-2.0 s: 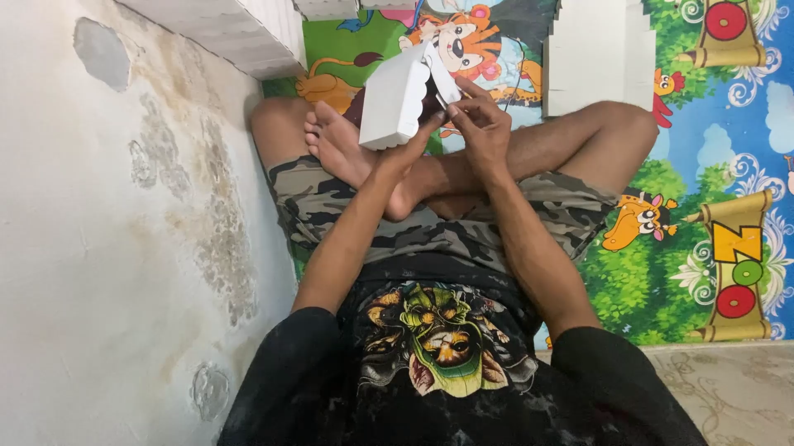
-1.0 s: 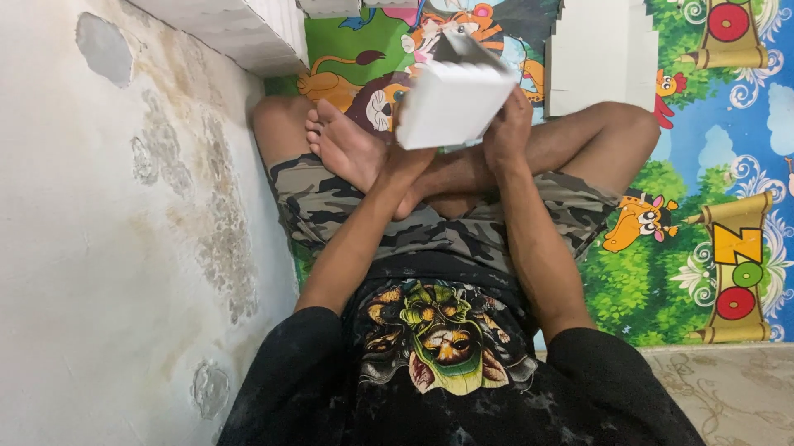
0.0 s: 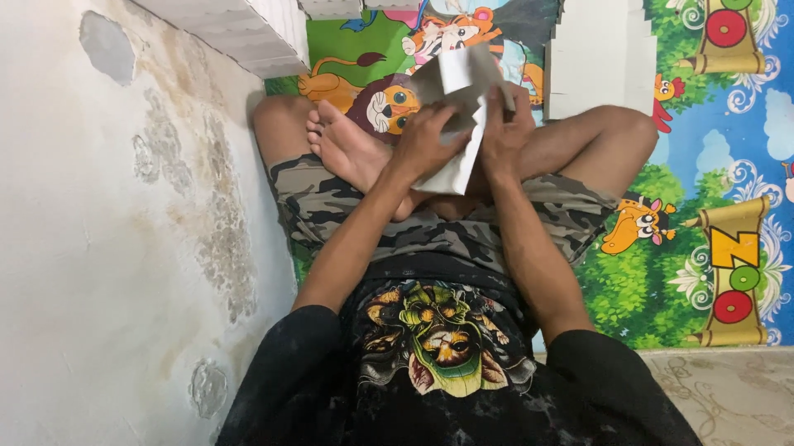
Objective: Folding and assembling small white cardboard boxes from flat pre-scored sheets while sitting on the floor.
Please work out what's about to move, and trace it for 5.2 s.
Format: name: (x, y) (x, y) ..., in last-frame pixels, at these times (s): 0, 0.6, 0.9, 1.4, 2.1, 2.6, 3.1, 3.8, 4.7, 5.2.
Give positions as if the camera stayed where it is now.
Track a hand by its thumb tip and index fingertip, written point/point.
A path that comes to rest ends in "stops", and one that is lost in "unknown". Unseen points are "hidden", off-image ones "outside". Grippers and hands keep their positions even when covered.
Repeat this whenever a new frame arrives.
white cardboard box with scalloped lid: (459, 111) (525, 55) (466, 57) (414, 84) (413, 88) (417, 86) (412, 87) (413, 81) (411, 82) (419, 77)
left hand: (471, 131)/(464, 107) (450, 108)/(455, 93) (455, 111)/(444, 80) (437, 100)/(439, 101) (436, 100)/(437, 90) (449, 114)/(443, 94) (442, 111)/(442, 97) (434, 110)/(436, 96) (438, 110)/(440, 100) (441, 117)/(445, 107)
right hand: (498, 88)/(495, 90) (553, 84)/(554, 86) (492, 96)/(493, 84) (457, 106)/(451, 98) (456, 108)/(450, 97) (464, 106)/(458, 100) (455, 107)/(448, 102) (454, 107)/(448, 95) (448, 112)/(451, 103) (445, 112)/(460, 106)

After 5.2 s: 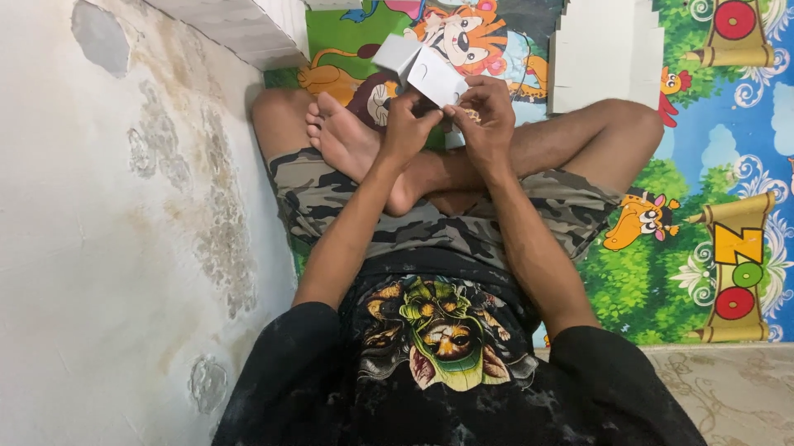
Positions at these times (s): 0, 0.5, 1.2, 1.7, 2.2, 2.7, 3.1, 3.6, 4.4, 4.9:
white cardboard box with scalloped lid: (422, 69) (439, 61) (452, 56) (453, 56) (460, 58) (460, 57) (458, 60) (454, 63) (449, 59) (443, 64)
right hand: (447, 105)/(463, 99) (462, 94)/(472, 97) (462, 94)/(457, 86) (464, 93)/(456, 85) (451, 98)/(454, 95) (465, 98)/(465, 98) (474, 96)/(468, 94) (476, 94)/(474, 88) (458, 92)/(458, 90) (452, 98)/(456, 90)

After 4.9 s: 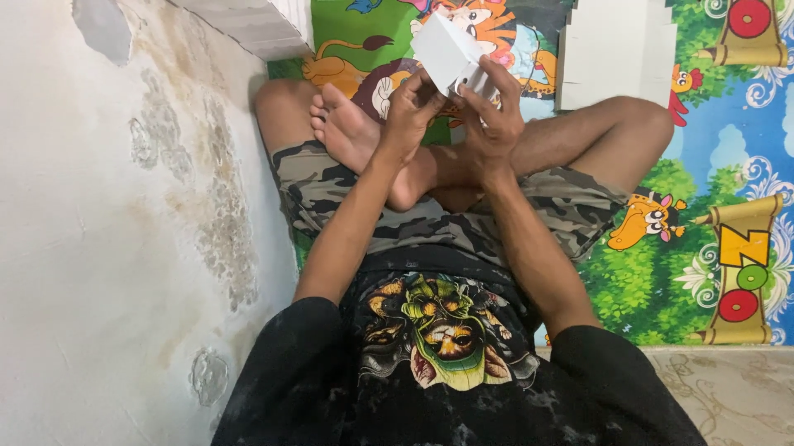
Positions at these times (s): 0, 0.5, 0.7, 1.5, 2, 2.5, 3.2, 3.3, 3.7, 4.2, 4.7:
white cardboard box with scalloped lid: (452, 57) (440, 68) (439, 75) (437, 76) (430, 83) (431, 84) (461, 63) (453, 56) (448, 62) (538, 55) (451, 72)
left hand: (449, 93)/(447, 85) (451, 99)/(454, 85) (449, 107)/(458, 79) (449, 100)/(457, 80) (455, 99)/(459, 84) (448, 97)/(452, 82) (448, 111)/(457, 104) (452, 104)/(456, 96) (471, 134)/(482, 138) (461, 98)/(466, 70) (430, 84)/(449, 86)
right hand: (460, 92)/(464, 84) (453, 97)/(461, 93) (446, 108)/(462, 103) (451, 108)/(465, 99) (444, 107)/(453, 89) (435, 113)/(434, 100) (456, 92)/(463, 83) (470, 102)/(468, 80) (516, 75)/(533, 39) (549, 73)/(552, 58) (468, 94)/(465, 96)

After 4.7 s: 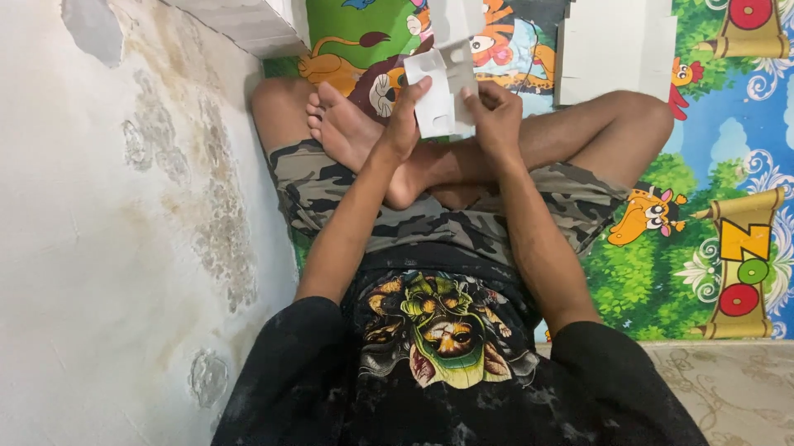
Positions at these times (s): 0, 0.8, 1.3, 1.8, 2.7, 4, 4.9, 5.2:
white cardboard box with scalloped lid: (447, 68) (480, 71) (503, 80) (498, 81) (473, 72) (424, 64) (478, 62) (451, 66)
left hand: (426, 80)/(445, 81) (450, 95)/(462, 83) (466, 114)/(467, 75) (468, 110)/(470, 78) (440, 76)/(450, 65) (399, 65)/(430, 60) (452, 89)/(467, 82) (432, 67)/(402, 32)
right hand: (465, 90)/(462, 92) (494, 70)/(496, 69) (575, 54)/(580, 43) (570, 61)/(566, 63) (535, 62)/(540, 40) (452, 103)/(463, 73) (458, 93)/(508, 49) (429, 115)/(462, 60)

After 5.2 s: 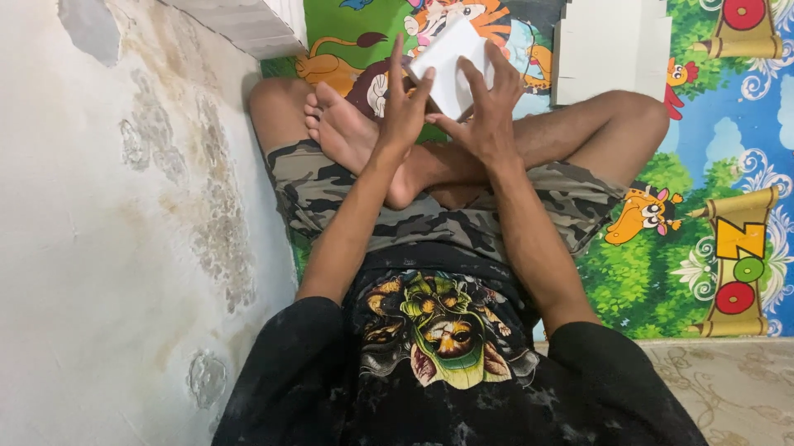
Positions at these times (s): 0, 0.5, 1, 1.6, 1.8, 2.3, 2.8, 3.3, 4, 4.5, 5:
white cardboard box with scalloped lid: (449, 67) (450, 72) (456, 72) (465, 73) (465, 72) (469, 77) (455, 84) (458, 88) (465, 77) (427, 67) (453, 51)
left hand: (430, 68)/(400, 34) (435, 70)/(400, 57) (444, 77)/(404, 64) (462, 94)/(435, 47) (441, 81)/(440, 48) (435, 75)/(445, 53) (425, 62)/(426, 61) (431, 66)/(430, 66) (438, 77)/(430, 40) (401, 64)/(378, 36) (450, 81)/(408, 34)
right hand: (427, 116)/(459, 61) (441, 108)/(478, 57) (492, 72)/(506, 46) (496, 65)/(496, 53) (496, 66)/(497, 51) (493, 76)/(499, 53) (442, 141)/(496, 46) (498, 75)/(495, 61) (489, 74)/(509, 39) (455, 92)/(466, 50) (485, 72)/(483, 43)

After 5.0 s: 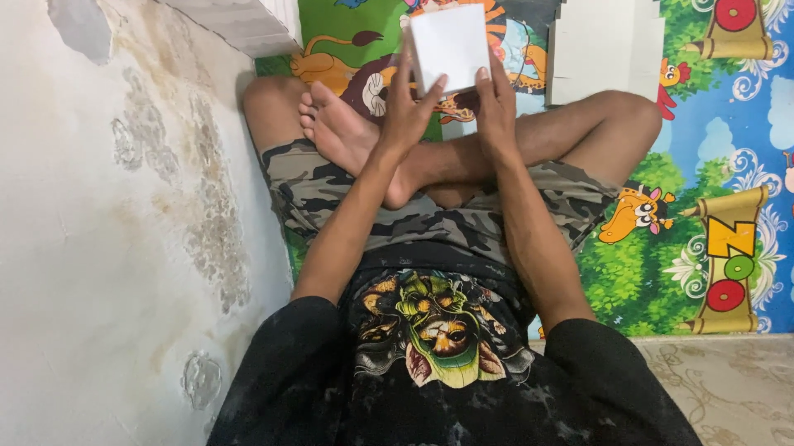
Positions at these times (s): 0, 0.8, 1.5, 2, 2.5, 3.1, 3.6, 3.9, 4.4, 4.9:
white cardboard box with scalloped lid: (449, 50) (437, 46) (479, 8) outside hidden hidden hidden hidden hidden hidden
flat white pre-scored cardboard sheet: (607, 45) (607, 45) (607, 45) (607, 45) (607, 45) (612, 46) (612, 49) (613, 48) (607, 44) (619, 33)
left hand: (446, 79)/(404, 32) (414, 73)/(405, 40) (436, 79)/(418, 48) (439, 85)/(432, 60) (452, 97)/(452, 85) (457, 107)/(458, 94) (461, 110)/(461, 98) stops
right hand: (481, 70)/(478, 41) (494, 69)/(484, 54) (510, 10)/(511, 6) outside (545, 38)/outside (589, 29)/(595, 38) (562, 51)/(588, 37) (568, 47)/(584, 43) (610, 32)/(617, 38) (627, 23)/(638, 15)

